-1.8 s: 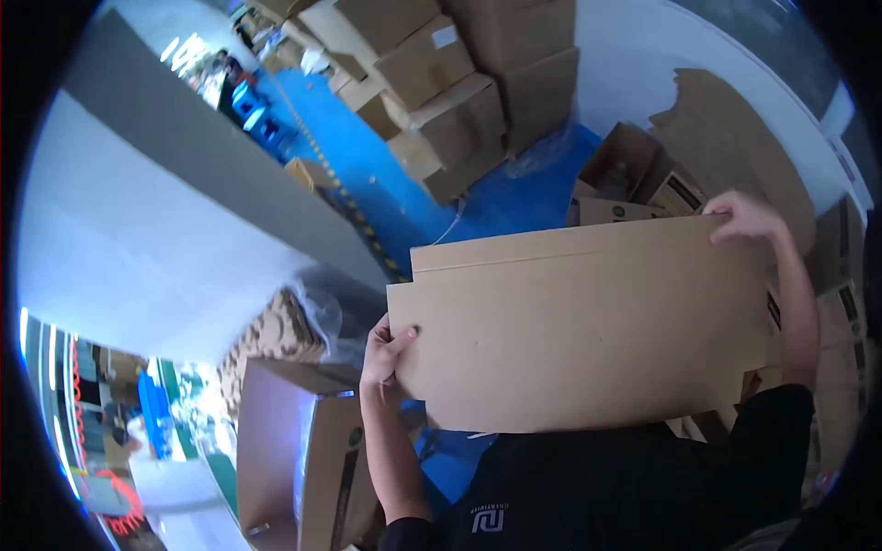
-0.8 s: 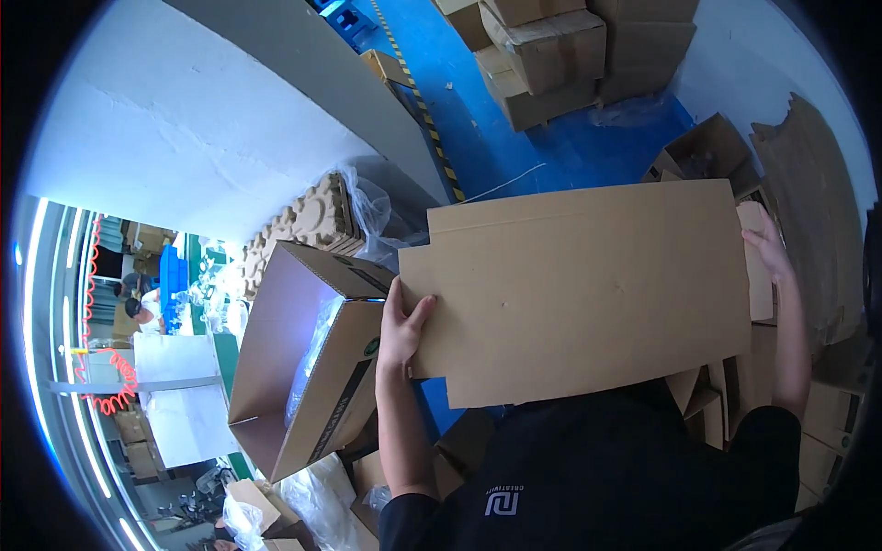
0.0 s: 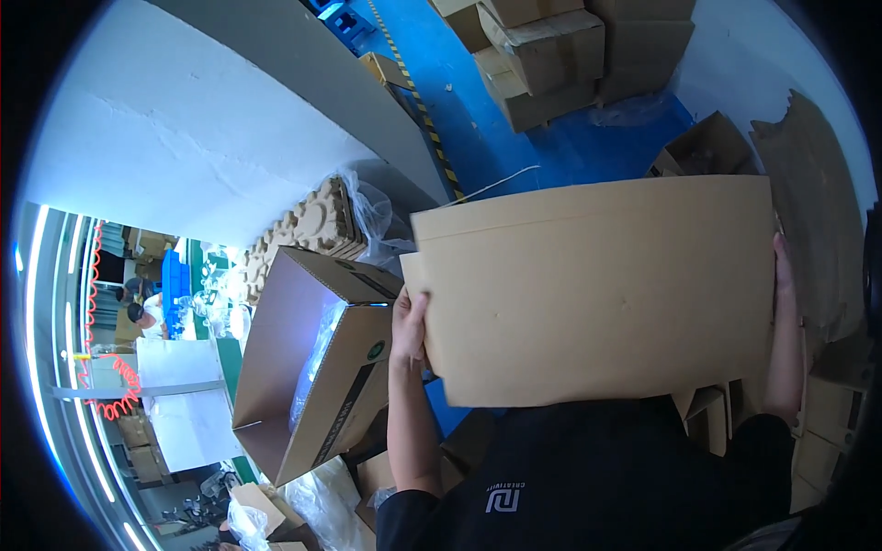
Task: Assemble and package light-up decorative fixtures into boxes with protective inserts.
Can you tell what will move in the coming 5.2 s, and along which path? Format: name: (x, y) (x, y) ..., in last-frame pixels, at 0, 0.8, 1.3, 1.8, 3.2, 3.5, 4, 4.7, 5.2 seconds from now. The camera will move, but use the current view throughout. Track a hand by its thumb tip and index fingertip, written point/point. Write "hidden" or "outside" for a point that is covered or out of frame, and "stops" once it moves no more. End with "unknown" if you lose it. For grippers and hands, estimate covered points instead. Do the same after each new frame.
cardboard insert tray with cross slits: (595, 292) (590, 286) (595, 376) (591, 396) (562, 334) (570, 328) (459, 331) (274, 384) (270, 385)
left hand: (422, 290)/(429, 274) (418, 325)/(391, 295) (387, 385)/(440, 405) (454, 414)/(467, 401) (431, 380)/(413, 353) (422, 369)/(418, 355) (280, 447)/(280, 418) (249, 430)/(242, 424) (248, 430)/(246, 424)
right hand: (773, 232)/(761, 221) (775, 197)/(748, 199) (783, 260)/(763, 278) (741, 350)/(750, 329) (703, 300)/(708, 231) (710, 301)/(712, 221) (677, 206)/(674, 151) (346, 313)/(301, 255) (334, 314)/(283, 254)

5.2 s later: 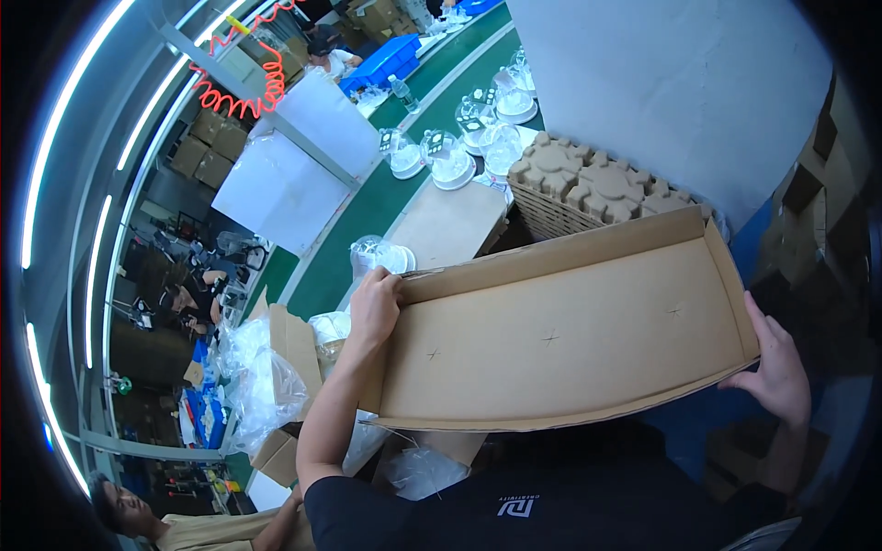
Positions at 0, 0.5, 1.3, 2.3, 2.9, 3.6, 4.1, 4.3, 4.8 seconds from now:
cardboard insert tray with cross slits: (551, 333) (554, 314) (561, 326) (599, 312) (600, 315) (556, 310) (534, 308) (523, 307) (544, 315)
left hand: (396, 294)/(399, 286) (392, 294)/(390, 257) (389, 309)/(401, 271) (598, 260)/(599, 231) (511, 423)/(550, 373) (466, 380)/(481, 366) (399, 365)/(359, 331) (401, 361)/(377, 335) (410, 375)/(390, 339)
right hand: (728, 392)/(749, 292) (713, 376)/(747, 288) (713, 398)/(739, 312) (698, 380)/(734, 298) (698, 381)/(723, 354) (699, 393)/(716, 368) (677, 405)/(689, 357) (534, 369)/(504, 326) (473, 372)/(448, 340)

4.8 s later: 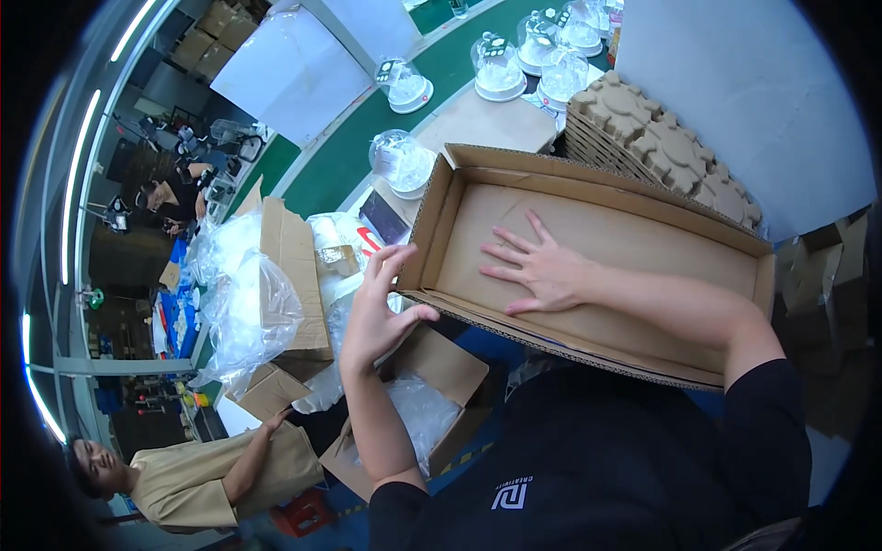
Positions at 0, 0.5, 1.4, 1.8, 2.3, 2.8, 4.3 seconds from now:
cardboard insert tray with cross slits: (599, 262) (596, 282) (579, 288) (579, 312) (578, 322) (594, 323) (551, 288)
left hand: (442, 305)/(422, 256) (493, 290)/(505, 247) (501, 272)/(542, 225) (512, 286)/(539, 237) (579, 319)/(609, 274) (591, 321)/(636, 269) (649, 337)/(669, 314)
right hand: (507, 309)/(482, 265) (567, 295)/(545, 250) (631, 313)/(615, 261) (660, 326)/(659, 277) (692, 345)/(704, 331) (685, 345)/(703, 325) (746, 320)/(761, 286)

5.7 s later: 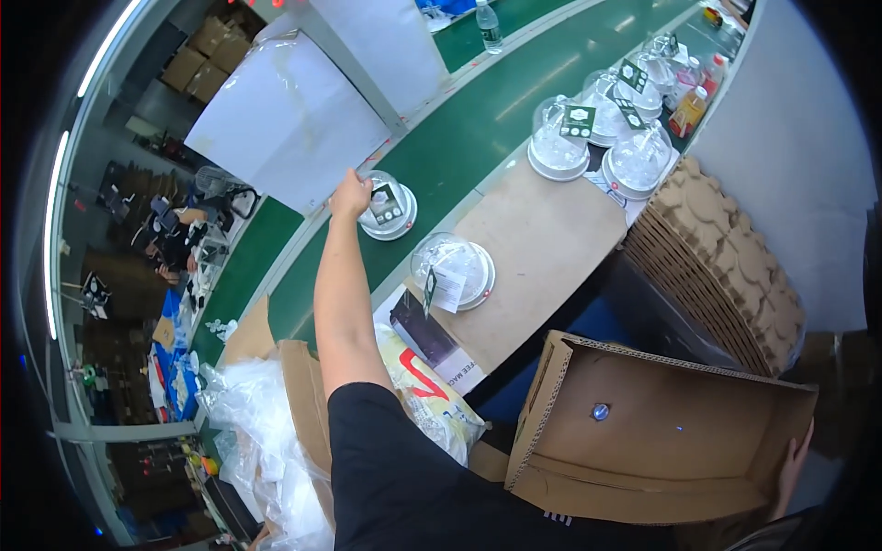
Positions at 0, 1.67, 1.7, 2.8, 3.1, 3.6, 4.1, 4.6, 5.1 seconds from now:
cardboard insert tray with cross slits: (661, 430) (631, 372) (633, 373) (629, 394) (603, 385) (596, 394) (597, 393) (598, 387) (615, 390)
clear dome light with white base and green tag: (386, 205) (592, 245) stops
left hand: (373, 176)/(360, 177) (725, 452)/(747, 443) (731, 451)/(751, 444) (744, 434)/(757, 433) (707, 447)/(728, 438) (709, 453)/(722, 437) (707, 455)/(717, 437) (712, 449)/(714, 435) (718, 434)/(717, 424)
right hand: (797, 440)/(811, 419) (793, 447)/(812, 430) (795, 448)/(813, 430) (779, 451)/(803, 427) (777, 453)/(803, 424) (776, 459)/(803, 430) (775, 457)/(804, 429) (776, 456)/(802, 426) (783, 456)/(804, 431)

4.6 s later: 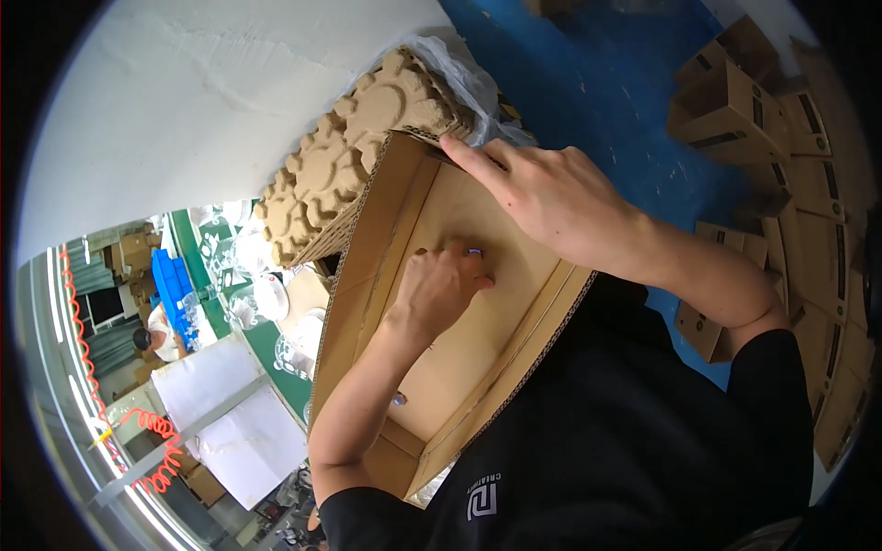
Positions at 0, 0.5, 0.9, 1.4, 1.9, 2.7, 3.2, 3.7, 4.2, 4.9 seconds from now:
cardboard insert tray with cross slits: (441, 331) (439, 325) (419, 355) (431, 340) (445, 329) (413, 329) (418, 322) (415, 375) (359, 425) (384, 471)
left hand: (486, 279)/(474, 269) (450, 288)/(446, 279) (399, 440)/(395, 439) (408, 437)/(393, 432) (380, 414)/(373, 407) (507, 279)/(509, 240) (513, 230)/(519, 207) (422, 360)/(419, 371) (322, 499)/(310, 471) (352, 472)/(331, 452)
right hand: (517, 182)/(453, 137) (513, 172)/(457, 136) (506, 226)/(453, 217) (501, 241)/(474, 223) (537, 242)/(501, 214) (438, 135)/(405, 104) (437, 135)/(410, 108) (427, 162)/(423, 143) (376, 376)/(360, 372) (500, 253)/(480, 258)

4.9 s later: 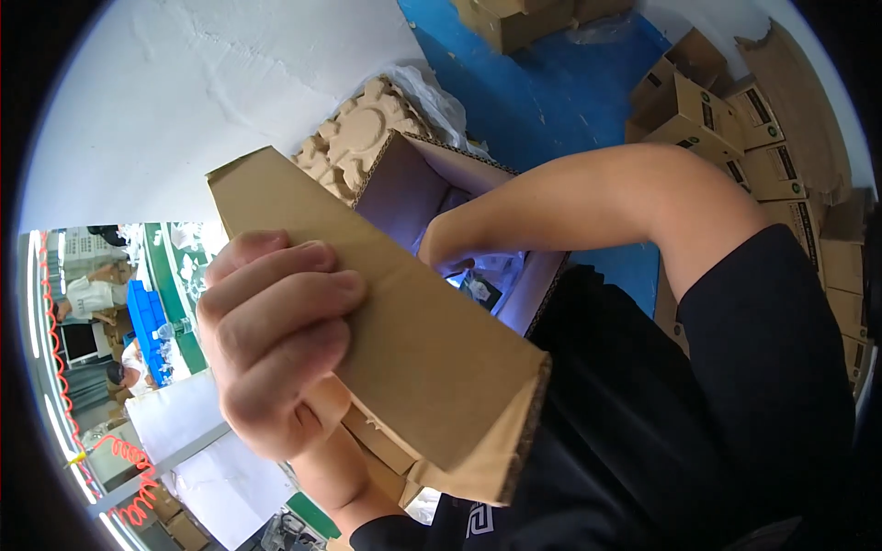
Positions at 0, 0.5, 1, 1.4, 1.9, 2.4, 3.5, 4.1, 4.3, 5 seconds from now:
cardboard insert tray with cross slits: (393, 358) (419, 332) (401, 326) (409, 333) (426, 335) stops
left hand: (359, 354)/(335, 344) (430, 249)/(422, 239) (487, 239)/(494, 209) (477, 292)/(477, 247) (485, 310)/(475, 259) (491, 312)/(486, 263) (470, 294)/(456, 280) (473, 299)/(462, 263) (475, 300)/(464, 260) (483, 304)/(475, 265)
right hand: (476, 260)/(457, 269) (424, 173)/(401, 162) (430, 169)/(407, 147) (499, 213)/(443, 180) (493, 245)/(479, 232) (514, 241)/(474, 223) (459, 235)/(461, 232) (490, 259)/(480, 246) (494, 260)/(482, 247) (495, 267)/(487, 252)

